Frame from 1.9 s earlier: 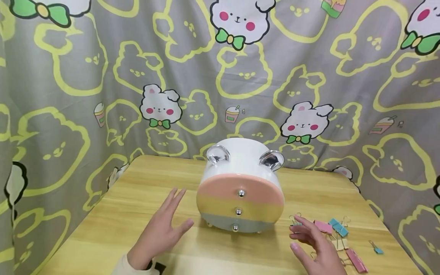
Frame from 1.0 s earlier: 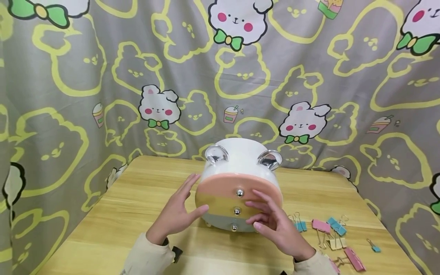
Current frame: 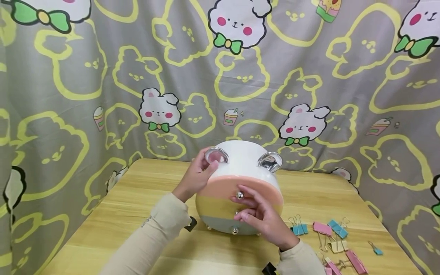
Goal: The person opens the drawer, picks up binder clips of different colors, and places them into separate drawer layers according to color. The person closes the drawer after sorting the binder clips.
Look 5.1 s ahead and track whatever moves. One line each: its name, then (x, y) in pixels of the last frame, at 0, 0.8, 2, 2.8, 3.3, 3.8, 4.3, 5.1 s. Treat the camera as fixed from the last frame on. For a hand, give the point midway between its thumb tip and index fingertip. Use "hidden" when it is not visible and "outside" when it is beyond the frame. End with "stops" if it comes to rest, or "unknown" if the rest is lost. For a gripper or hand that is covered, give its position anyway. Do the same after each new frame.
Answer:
peach-pink drawer with silver knob: (239, 190) (242, 192) (243, 202) (242, 210) stops
right hand: (241, 200) (242, 202) (243, 218) (243, 232) (244, 237) (245, 241) (247, 241) (269, 252)

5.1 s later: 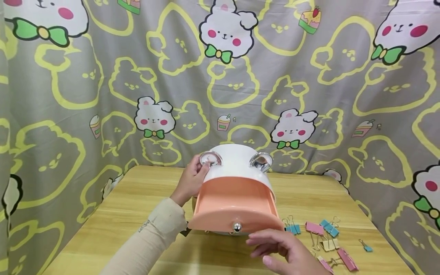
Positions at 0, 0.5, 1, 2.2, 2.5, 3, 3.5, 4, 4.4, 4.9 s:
right hand: (258, 247) (286, 230) (302, 208) (308, 221) (307, 225) (308, 231) (310, 233) (311, 236) (312, 233) (313, 229)

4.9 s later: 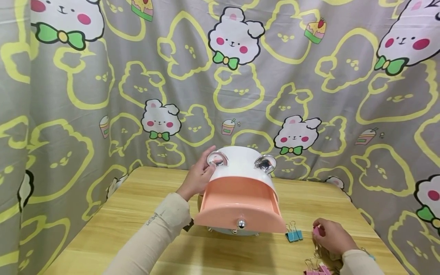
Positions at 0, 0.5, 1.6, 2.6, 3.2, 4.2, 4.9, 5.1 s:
pink binder clip: (318, 231) (321, 223) (313, 208) (308, 201) (302, 199) (295, 196) (283, 198) (280, 198)
right hand: (315, 234) (318, 222) (309, 203) (306, 194) (302, 193) (294, 190) (286, 191) (283, 191)

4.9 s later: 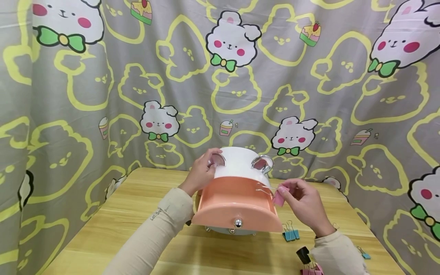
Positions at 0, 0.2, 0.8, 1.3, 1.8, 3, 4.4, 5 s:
pink binder clip: (279, 196) (276, 197) (272, 197) (269, 198) (268, 201) (261, 202) stops
right hand: (282, 190) (279, 190) (274, 189) (270, 191) (267, 193) (273, 193) (292, 207) (296, 219)

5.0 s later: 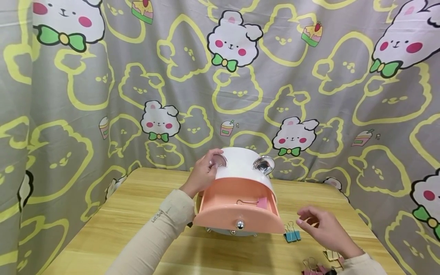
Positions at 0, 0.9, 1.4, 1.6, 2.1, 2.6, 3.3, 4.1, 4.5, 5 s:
pink binder clip: (311, 273) (311, 273) (311, 273) (310, 272) (307, 271) (305, 270) (303, 268) (302, 268) (301, 266) (301, 261)
right hand: (297, 220) (301, 245) (301, 257) (302, 266) outside outside (302, 274) (300, 273) (300, 269) (299, 265)

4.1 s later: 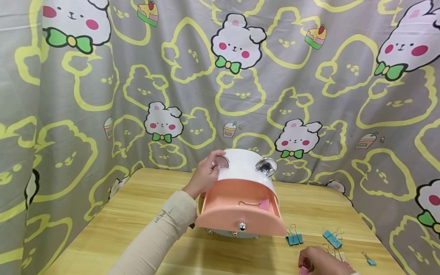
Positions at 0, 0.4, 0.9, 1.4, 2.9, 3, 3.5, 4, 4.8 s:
pink binder clip: (304, 271) (304, 269) (303, 264) (303, 255) (302, 241) (302, 240) (302, 234) (302, 231) (302, 224)
right hand: outside (302, 273) (301, 268) (301, 260) (298, 243) (298, 241) (299, 235) (299, 230) (301, 222)

